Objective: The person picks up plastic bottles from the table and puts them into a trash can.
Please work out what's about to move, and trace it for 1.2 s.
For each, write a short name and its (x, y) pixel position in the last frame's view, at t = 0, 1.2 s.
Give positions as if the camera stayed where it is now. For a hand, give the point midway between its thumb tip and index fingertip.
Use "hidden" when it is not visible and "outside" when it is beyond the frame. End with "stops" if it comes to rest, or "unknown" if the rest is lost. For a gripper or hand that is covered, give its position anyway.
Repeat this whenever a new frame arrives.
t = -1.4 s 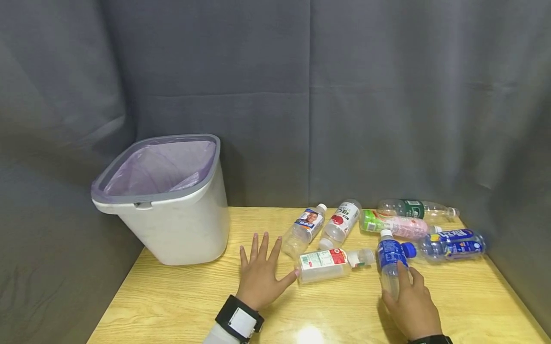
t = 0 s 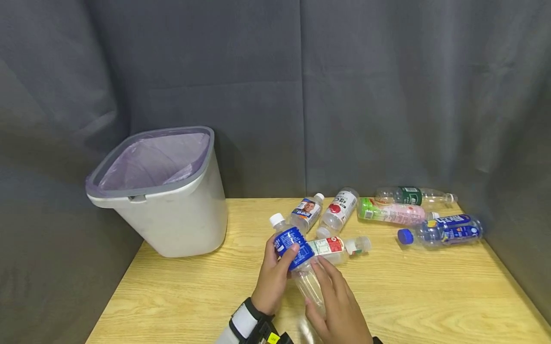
clear bottle with blue label and white cap: (300, 261) (111, 128)
left hand: (290, 233) (105, 112)
right hand: (309, 273) (419, 229)

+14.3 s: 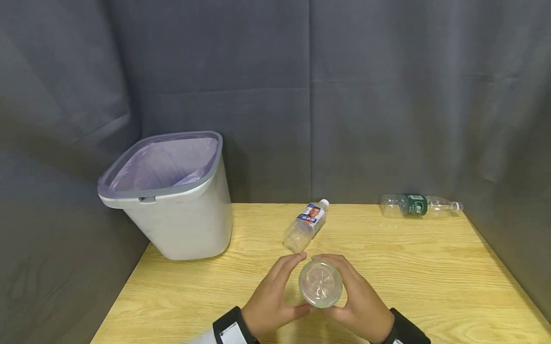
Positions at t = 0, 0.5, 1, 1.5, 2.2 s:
pink and green labeled bottle: (321, 284) (313, 295) (295, 271) (210, 197) (148, 127)
left hand: (309, 275) (313, 283) (296, 260) (223, 180) (153, 141)
right hand: (313, 273) (305, 286) (310, 264) (311, 226) (306, 222)

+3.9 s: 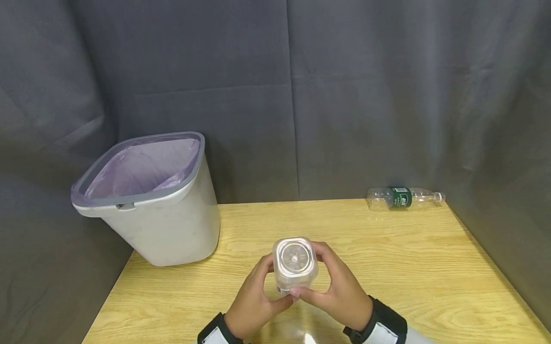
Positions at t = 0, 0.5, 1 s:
clear bottle with blue and orange portrait label: (295, 266) (278, 245) (179, 171)
left hand: (292, 267) (275, 249) (201, 188)
right hand: (296, 261) (305, 248) (346, 207)

